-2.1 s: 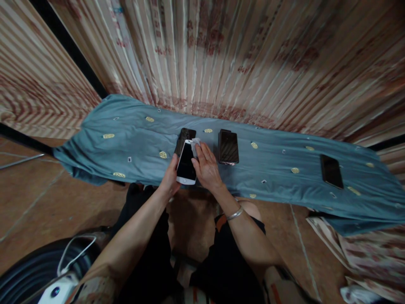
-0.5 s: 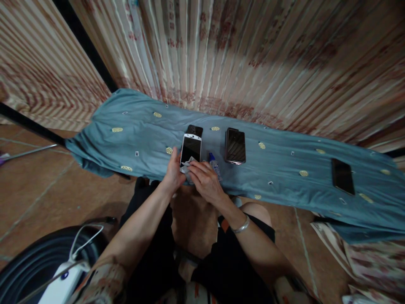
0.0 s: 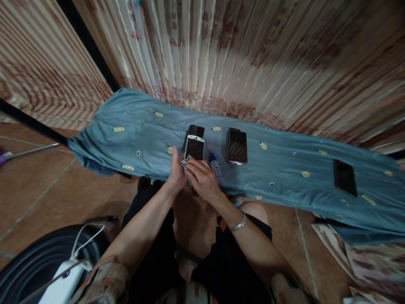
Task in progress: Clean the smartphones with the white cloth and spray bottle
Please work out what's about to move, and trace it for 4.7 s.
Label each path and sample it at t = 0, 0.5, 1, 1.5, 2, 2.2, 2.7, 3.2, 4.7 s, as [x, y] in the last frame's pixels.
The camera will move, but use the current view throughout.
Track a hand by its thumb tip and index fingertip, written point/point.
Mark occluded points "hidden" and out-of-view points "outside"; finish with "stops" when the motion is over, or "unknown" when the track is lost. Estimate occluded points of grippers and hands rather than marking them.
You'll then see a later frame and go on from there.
white smartphone: [194, 153] [192, 152] [197, 156] [197, 157] [196, 157] [196, 158] [190, 153] [184, 150] [196, 155]
small white cloth: [186, 164] [188, 164] [190, 152] [196, 145] [202, 145] [204, 145] [195, 152] [189, 160] [205, 164]
left hand: [174, 147]/[189, 155] [172, 144]/[190, 151] [182, 150]/[199, 147] unknown
right hand: [186, 171]/[181, 166] [191, 171]/[182, 166] [194, 163]/[186, 154] [198, 158]/[192, 146] [204, 154]/[200, 139] [205, 154]/[202, 140] [197, 163]/[193, 150] [193, 172]/[186, 159] [203, 157]/[200, 153]

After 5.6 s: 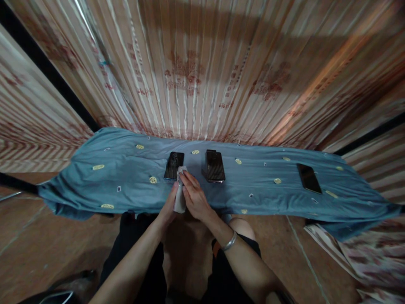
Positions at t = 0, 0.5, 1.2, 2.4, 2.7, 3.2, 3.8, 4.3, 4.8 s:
white smartphone: [180, 191] [182, 192] [184, 190] [176, 181] [175, 179] [181, 182] [185, 185] [187, 187] [188, 187]
small white cloth: [181, 175] [183, 173] [189, 169] [177, 187] [173, 194] [182, 177] [188, 170] [195, 169] [196, 170]
left hand: [178, 181]/[186, 176] [184, 185]/[190, 195] [178, 178]/[194, 184] unknown
right hand: [183, 188]/[178, 173] [187, 185]/[182, 169] [191, 181]/[188, 166] [185, 205]/[174, 187] [182, 211]/[169, 193] [185, 195]/[178, 179] [190, 186]/[185, 172] [196, 181]/[192, 166] [197, 180]/[193, 167]

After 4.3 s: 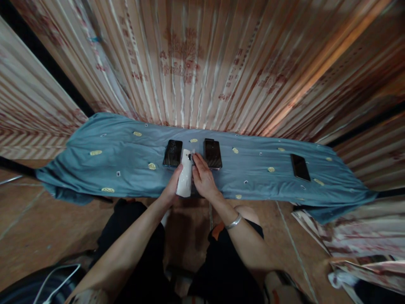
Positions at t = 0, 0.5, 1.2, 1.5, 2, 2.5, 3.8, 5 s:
white smartphone: [185, 173] [185, 173] [184, 172] [183, 172] [185, 172] [179, 167] [175, 166] [185, 171]
small white cloth: [192, 156] [194, 157] [192, 158] [192, 158] [192, 158] [184, 170] [172, 176] [184, 167]
left hand: [182, 165]/[188, 161] [181, 166]/[190, 163] [176, 161]/[189, 161] [177, 161]/[188, 161] [178, 162]/[188, 160] [172, 157]/[184, 158] [166, 157]/[179, 159] [179, 164]/[187, 159]
right hand: [193, 167]/[190, 153] [195, 166]/[190, 154] [194, 168]/[189, 156] [193, 170]/[187, 158] [193, 171]/[187, 158] [190, 181]/[180, 170] [177, 185]/[168, 178] [188, 175]/[180, 164]

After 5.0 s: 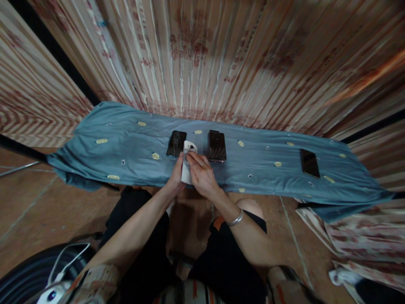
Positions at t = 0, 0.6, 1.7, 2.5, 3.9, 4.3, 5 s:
small white cloth: [187, 157] [195, 149] [199, 151] [201, 150] [196, 150] [196, 150] [193, 151]
left hand: [182, 155]/[190, 150] [191, 158]/[199, 153] [186, 155]/[196, 153] [187, 155]/[199, 156] [182, 153]/[192, 151] [183, 153]/[193, 151] [187, 155]/[194, 151]
right hand: [191, 166]/[183, 155] [199, 159]/[192, 146] [201, 158]/[196, 147] [202, 156]/[197, 147] [197, 161]/[191, 151] [198, 161]/[191, 151] [194, 165]/[187, 153]

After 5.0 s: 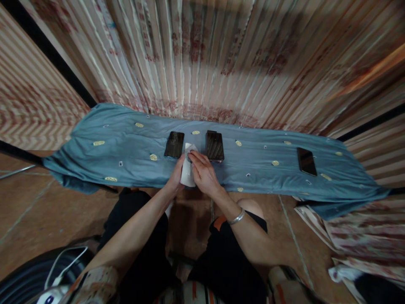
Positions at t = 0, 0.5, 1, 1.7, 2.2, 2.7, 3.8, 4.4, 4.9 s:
white smartphone: [188, 165] [190, 168] [192, 169] [186, 163] [185, 161] hidden [177, 159] stops
small white cloth: [190, 152] [191, 150] [193, 149] [185, 157] [182, 159] [178, 173] [185, 172] [187, 163] [187, 164]
right hand: [192, 166]/[184, 154] [194, 164]/[186, 152] [198, 162]/[190, 149] [189, 170]/[179, 160] [187, 172]/[177, 163] [178, 177]/[173, 176] [185, 174]/[179, 175] [191, 171]/[183, 164] [192, 171]/[182, 165]

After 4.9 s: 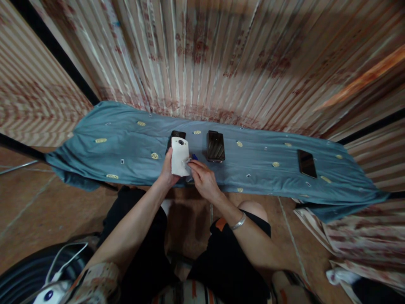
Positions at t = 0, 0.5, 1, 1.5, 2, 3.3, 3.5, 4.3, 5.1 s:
white smartphone: [180, 157] [185, 161] [189, 165] [189, 164] [188, 164] [190, 165] [185, 162] stops
small white cloth: [188, 163] [192, 158] [199, 149] [196, 151] [193, 156] [190, 158] [185, 163] [183, 166] [181, 168]
left hand: [171, 149]/[185, 147] [178, 152]/[190, 151] [183, 154]/[194, 155] [182, 155]/[193, 153] [183, 155]/[193, 153] [185, 156]/[193, 156] [181, 151]/[190, 154] [177, 151]/[187, 154] [177, 152]/[187, 157]
right hand: [193, 170]/[184, 164] [195, 164]/[189, 158] [201, 157]/[195, 150] [199, 160]/[192, 153] [196, 165]/[188, 157] [195, 167]/[186, 159] [190, 173]/[178, 165] [185, 176]/[176, 171] [185, 177]/[176, 170]

